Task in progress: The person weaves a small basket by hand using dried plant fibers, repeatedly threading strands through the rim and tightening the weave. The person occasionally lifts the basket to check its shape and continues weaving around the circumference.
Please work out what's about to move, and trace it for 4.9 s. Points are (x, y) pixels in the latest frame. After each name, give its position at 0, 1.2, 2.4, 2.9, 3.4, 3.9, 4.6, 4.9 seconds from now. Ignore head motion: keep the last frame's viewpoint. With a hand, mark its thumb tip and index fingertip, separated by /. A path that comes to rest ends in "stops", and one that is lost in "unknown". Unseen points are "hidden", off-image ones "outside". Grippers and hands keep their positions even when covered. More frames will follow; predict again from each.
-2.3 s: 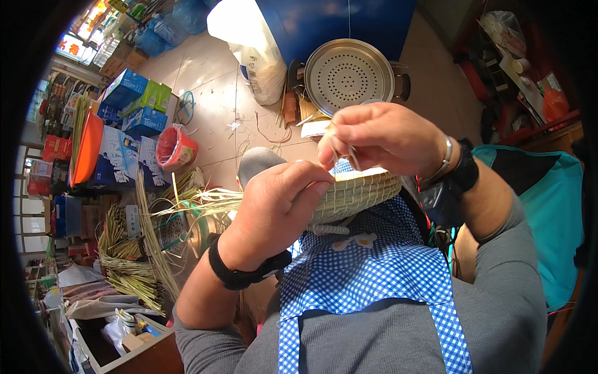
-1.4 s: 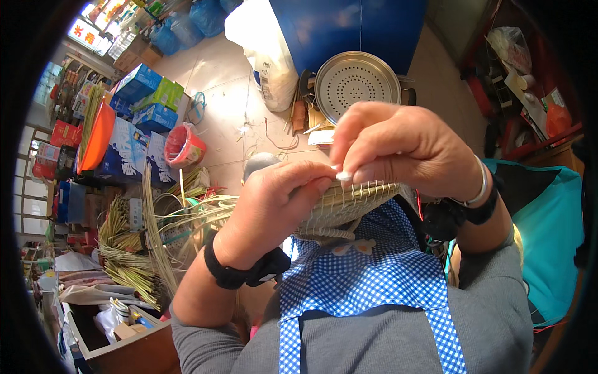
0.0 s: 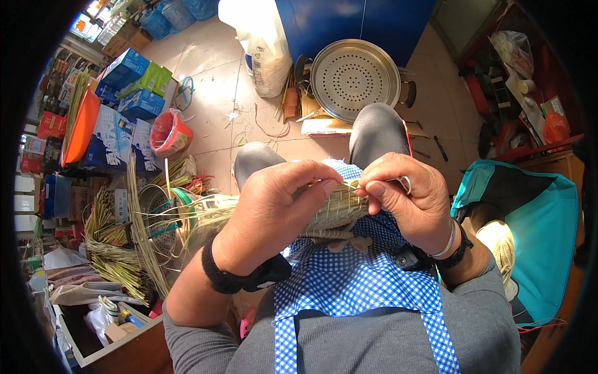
woven straw basket: (332, 211) (311, 183) (338, 206) (341, 202) (332, 198) stops
needle with white thread: (360, 187) hidden (367, 179) (356, 150) (350, 148) (340, 142) (324, 138) (326, 156)
left hand: (327, 191)/(332, 180) (371, 256)/(382, 238) (329, 185)/(334, 174) (330, 185)/(337, 173) (322, 179)/(334, 170) (325, 206)/(333, 175) (318, 180)/(309, 169) (317, 175)/(317, 172)
right hand: (369, 191)/(365, 184) (347, 213)/(344, 224) (404, 189)/(395, 191) (341, 114)/(332, 127) (330, 104)/(323, 122) (314, 101)/(307, 123) (308, 97)/(298, 110) (309, 129)/(296, 137)

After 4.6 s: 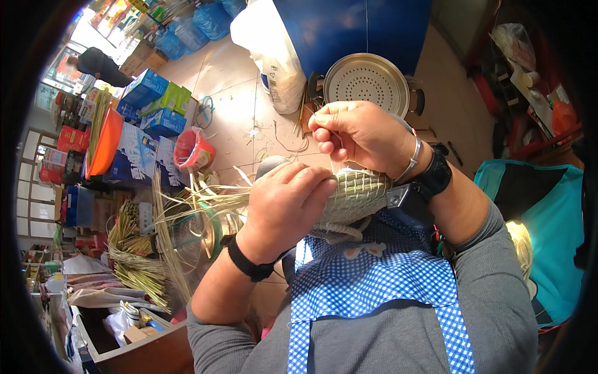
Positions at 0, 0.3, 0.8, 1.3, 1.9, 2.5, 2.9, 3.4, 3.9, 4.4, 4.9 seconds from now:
woven straw basket: (344, 199) (345, 201) (347, 203) (337, 212) (340, 214) (362, 215) (363, 221) (354, 210) (355, 205) (349, 209) (345, 202)
needle with white thread: (335, 150) (333, 164) (362, 177) (359, 190) (355, 195) (371, 215) (363, 220) (373, 173) (370, 175) (351, 171) (369, 177)
left hand: (331, 187)/(323, 178) (329, 183)/(330, 181) (337, 181)/(343, 175) (334, 183)/(339, 178) (337, 184)/(341, 180) (355, 225)/(365, 215) (362, 235)/(375, 224) (340, 206)/(348, 194) (345, 226)/(352, 192) (343, 215)/(347, 191) (342, 220)/(333, 176)
right hand: (318, 114)/(310, 127) (317, 143)/(307, 150) (393, 182)/(386, 174) (368, 178)/(363, 179) (352, 190)/(355, 185) (362, 202)/(370, 211) (342, 180)/(345, 197) (364, 152)/(367, 154) (358, 164)/(348, 180) (321, 147)/(328, 170) (370, 163)/(361, 160)

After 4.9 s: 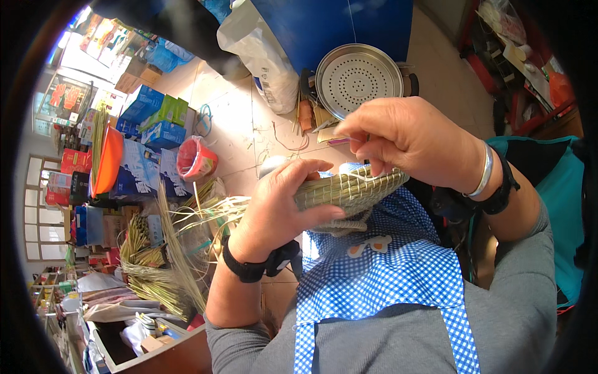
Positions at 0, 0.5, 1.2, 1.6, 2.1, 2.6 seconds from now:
woven straw basket: (344, 194) (348, 188) (164, 231) (187, 234) (181, 239) (181, 239)
left hand: (339, 213)/(326, 169) (348, 198)/(332, 165) (153, 279)/(163, 269) (185, 267)/(196, 268) (290, 185)/(285, 171) (296, 171)/(291, 167)
right hand: (359, 151)/(350, 150) (379, 180)/(376, 173) (426, 120)/(420, 118) (432, 119)/(427, 119) (423, 126)/(423, 116) (427, 119)/(424, 112)

